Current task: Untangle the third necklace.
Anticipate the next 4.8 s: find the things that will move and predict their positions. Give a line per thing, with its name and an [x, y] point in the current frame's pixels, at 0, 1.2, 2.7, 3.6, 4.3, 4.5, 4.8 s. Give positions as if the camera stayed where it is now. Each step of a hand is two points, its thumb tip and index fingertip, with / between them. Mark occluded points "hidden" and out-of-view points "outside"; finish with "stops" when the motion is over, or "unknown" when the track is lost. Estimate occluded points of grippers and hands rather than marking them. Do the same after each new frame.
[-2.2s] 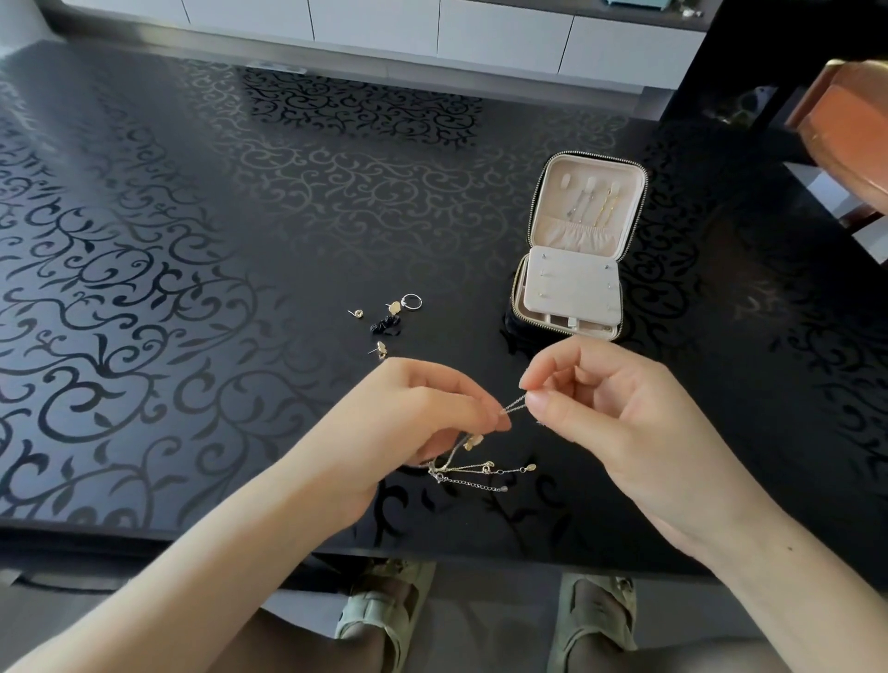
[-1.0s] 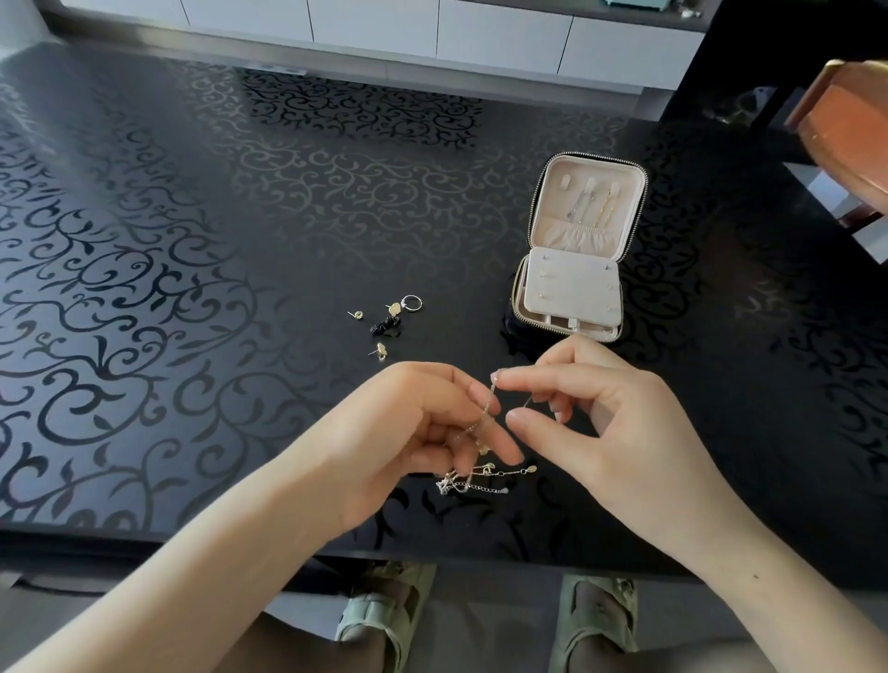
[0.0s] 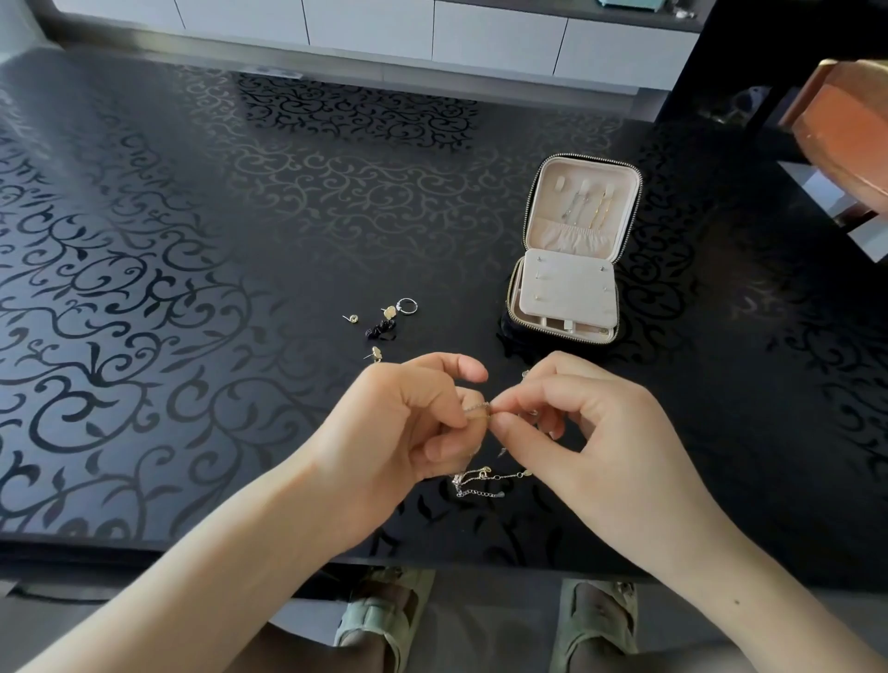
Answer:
thin gold pendant necklace: [483, 472] [496, 442] [500, 450] [499, 443] [509, 412] [509, 412] [504, 418]
thin silver necklace: [472, 487] [459, 481] [439, 472] [446, 474] [448, 438] [448, 429] [451, 424]
left hand: [451, 435]/[483, 384] [492, 434]/[489, 448] [464, 374]/[468, 404] [467, 371]/[463, 390] [459, 350]/[461, 374] [458, 348]/[459, 373] [449, 351]/[453, 377]
right hand: [486, 425]/[473, 430] [511, 401]/[513, 428] [518, 426]/[514, 445] [512, 432]/[500, 447] [539, 375]/[542, 386] [536, 369]/[552, 392] [520, 379]/[521, 398]

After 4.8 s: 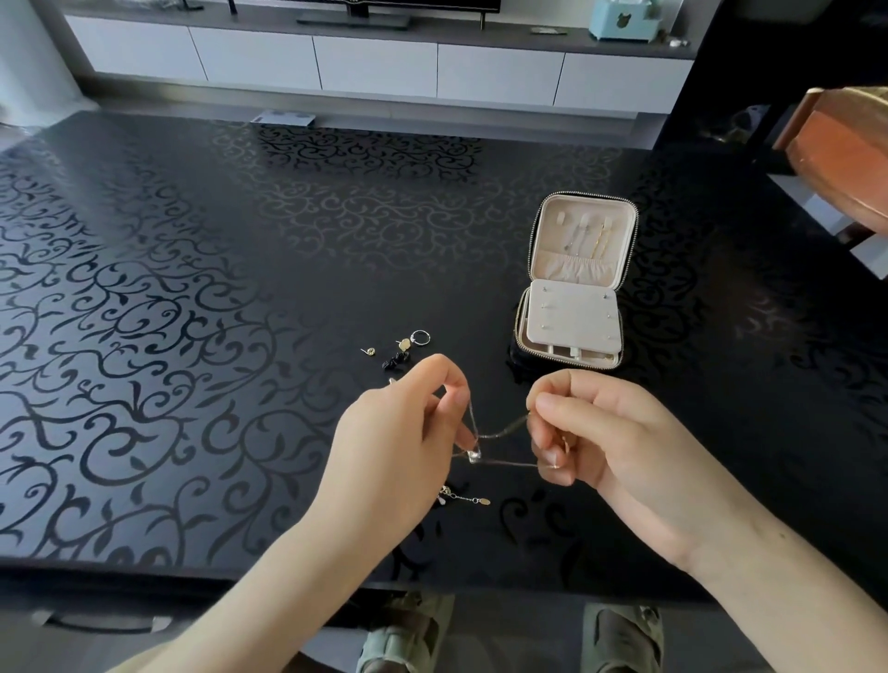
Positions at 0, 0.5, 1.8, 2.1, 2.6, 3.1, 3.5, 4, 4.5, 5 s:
thin gold pendant necklace: [513, 447] [504, 428] [559, 355] [528, 368] [512, 459] [498, 487] [479, 485] [423, 458] [413, 448] [435, 459]
thin silver necklace: [465, 452] [463, 424] [407, 322] [384, 334] [369, 408] [358, 462] [386, 465] [273, 451] [388, 448] [376, 448]
left hand: [460, 384]/[465, 408] [456, 376]/[458, 398] [361, 312]/[361, 336] [336, 317]/[326, 333] [326, 373]/[319, 393] [344, 444]/[342, 454] [385, 446]/[380, 445] [410, 450]/[407, 449] [396, 432]/[395, 432] [396, 429]/[396, 416]
right hand: [527, 409]/[529, 427] [531, 403]/[508, 385] [654, 316]/[631, 297] [621, 372]/[620, 394] [553, 427]/[555, 458] [549, 478]/[549, 492] [470, 447]/[472, 459] [387, 461]/[396, 442] [408, 437]/[411, 449] [411, 435]/[409, 441]

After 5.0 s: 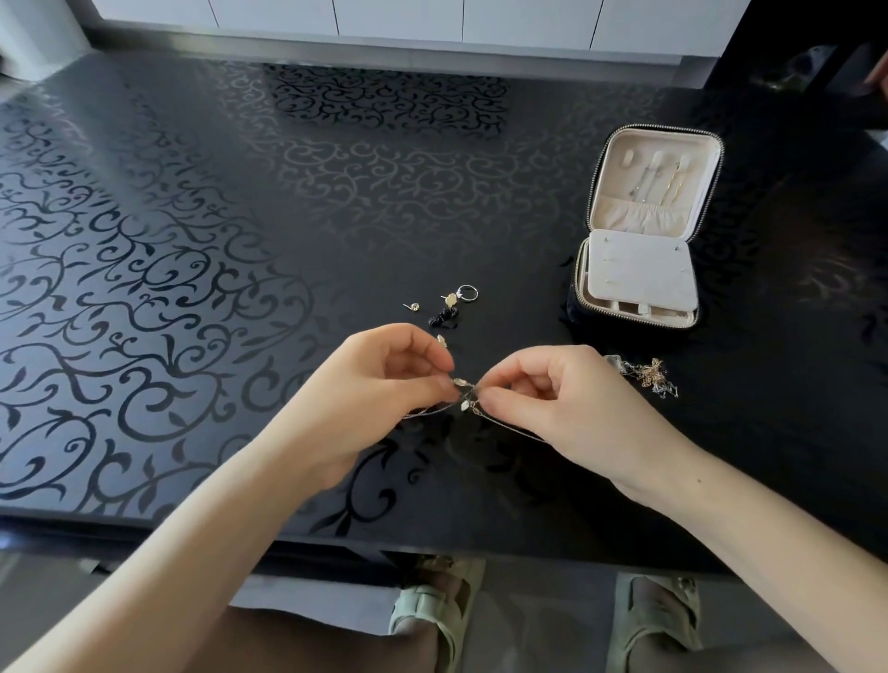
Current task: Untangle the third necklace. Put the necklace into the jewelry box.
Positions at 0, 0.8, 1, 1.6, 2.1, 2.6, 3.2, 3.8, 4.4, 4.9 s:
thin gold pendant necklace: [499, 420] [537, 438] [560, 444] [601, 444] [670, 489] [785, 408] outside [733, 11] [712, 31] [718, 53]
thin silver necklace: [433, 408] [464, 406] [452, 406] [418, 407] stops
left hand: [452, 388]/[453, 374] [461, 387]/[473, 392] [459, 385]/[472, 395] [562, 388]/[569, 359] [661, 276]/[663, 292] [879, 131]/outside [604, 130]/[643, 131] [573, 231]/[599, 221] [593, 208]/[602, 223] [595, 213]/[606, 229]
right hand: [471, 394]/[469, 401] [499, 374]/[496, 385] [523, 344]/[517, 362] [580, 298]/[571, 323] [721, 357]/[708, 351] [819, 204]/[835, 280] outside outside outside outside

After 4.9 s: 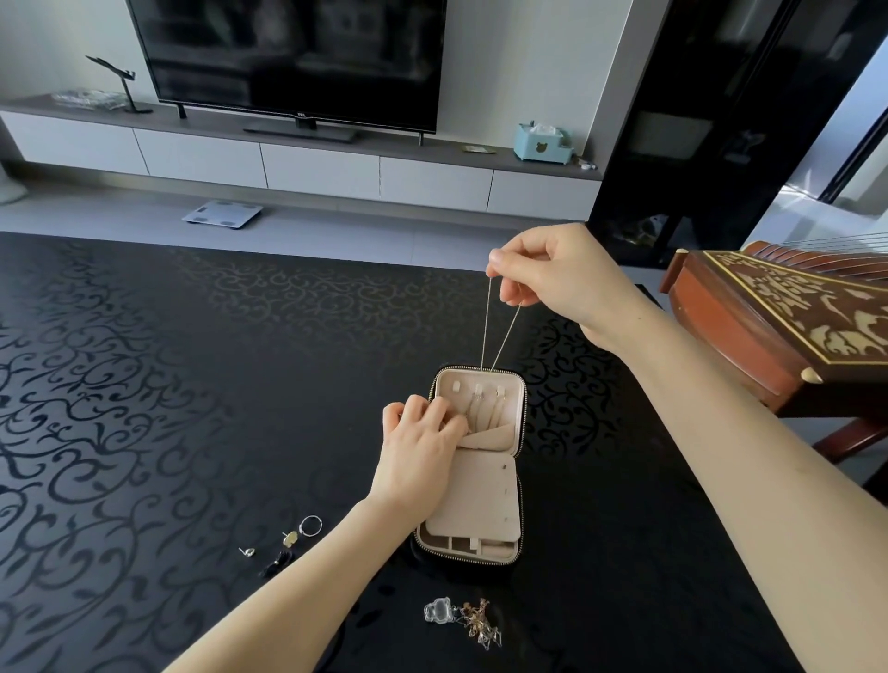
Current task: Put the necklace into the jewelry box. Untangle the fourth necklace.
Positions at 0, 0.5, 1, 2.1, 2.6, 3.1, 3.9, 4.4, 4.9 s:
thin gold pendant necklace: [493, 347] [484, 400] [481, 410] [488, 413] [483, 421] [483, 421] hidden hidden hidden
thin silver necklace: outside outside outside outside outside outside outside [479, 511] [542, 412]
left hand: [434, 437]/[449, 444] [439, 433]/[450, 446] [444, 450]/[464, 420] [431, 454]/[474, 430] [245, 537]/[287, 524] [228, 669]/[222, 655] [299, 577]/[293, 579] [373, 451]/[378, 458] [547, 360]/[558, 354]
right hand: [493, 252]/[487, 278] [469, 355]/[468, 369] [482, 376]/[493, 393] [493, 372]/[508, 388] [415, 513]/[435, 535] outside/[258, 668] [393, 548]/[390, 559] [613, 489]/[588, 470] [546, 441]/[537, 412]

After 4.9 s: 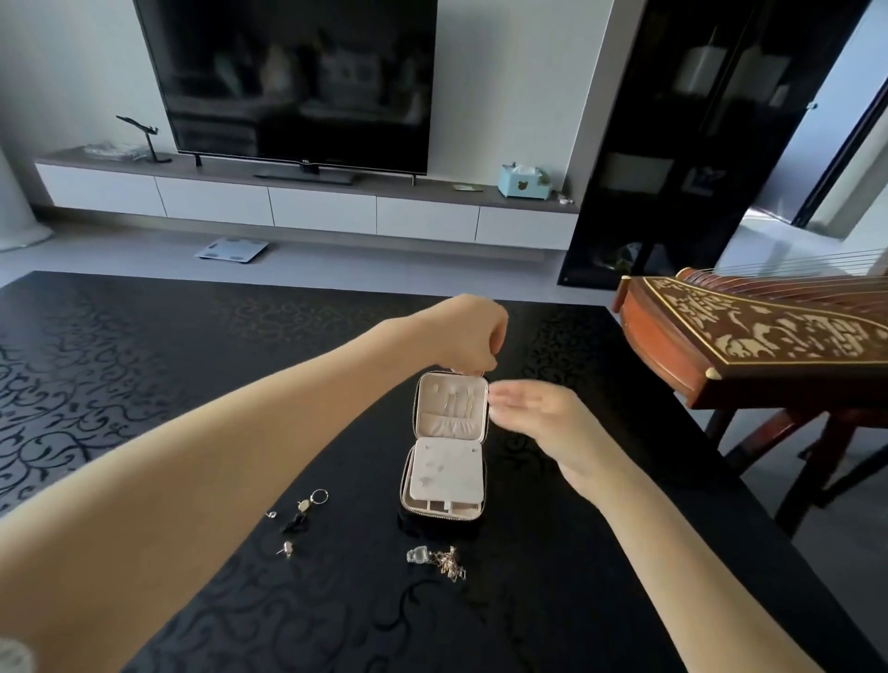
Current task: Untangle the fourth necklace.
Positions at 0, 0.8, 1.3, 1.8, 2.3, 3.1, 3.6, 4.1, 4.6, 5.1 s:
thin silver necklace: [479, 389] [479, 348] [493, 349] [478, 349] [471, 383] [463, 406] stops
left hand: [486, 356]/[493, 351] [435, 315]/[445, 306] [458, 445]/[461, 420] [457, 429]/[457, 447] [446, 433]/[459, 443] [445, 444]/[460, 441] [442, 446]/[458, 443] [449, 436]/[457, 442] [407, 446]/[432, 434] [424, 538]/[428, 524]
right hand: [487, 412]/[482, 393] [491, 304]/[492, 311] [503, 272]/[511, 292] [477, 275]/[482, 294] [469, 335]/[470, 348] [470, 389]/[481, 388] [467, 388]/[476, 371] [468, 416]/[471, 375] [469, 501]/[468, 495] [435, 549]/[445, 534]

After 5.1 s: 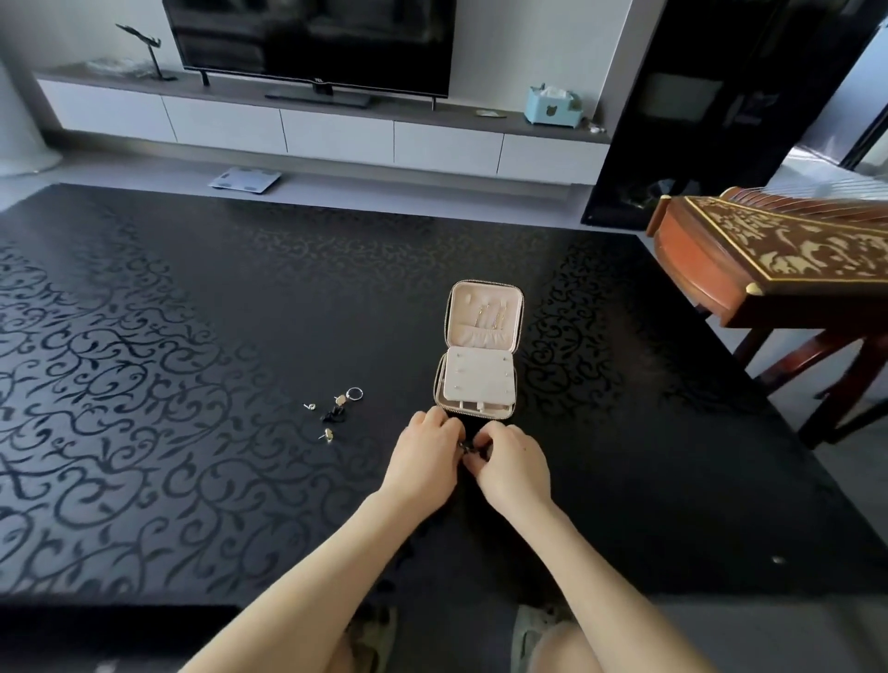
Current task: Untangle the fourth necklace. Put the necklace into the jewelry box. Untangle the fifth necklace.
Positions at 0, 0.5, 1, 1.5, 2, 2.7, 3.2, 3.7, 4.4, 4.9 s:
tangled rose-gold necklace with clear charm: [468, 448] [438, 462] [397, 467] [377, 457] [401, 477] [383, 490] [380, 484] [384, 484] [376, 487] [378, 468]
left hand: [456, 434]/[459, 423] [426, 453]/[422, 453] [379, 426]/[374, 435] [364, 415]/[361, 425] [423, 412]/[423, 417] [361, 455]/[359, 460] [356, 449]/[353, 450] [382, 520]/[366, 508] [329, 452]/[346, 472] [327, 434]/[338, 452]
right hand: [466, 444]/[476, 432] [445, 459]/[439, 452] [438, 436]/[432, 453] [434, 428]/[428, 444] [391, 496]/[373, 473] [426, 510]/[426, 509] [440, 483]/[437, 494] [428, 481]/[434, 473] [420, 472]/[422, 485] [415, 467]/[428, 472]

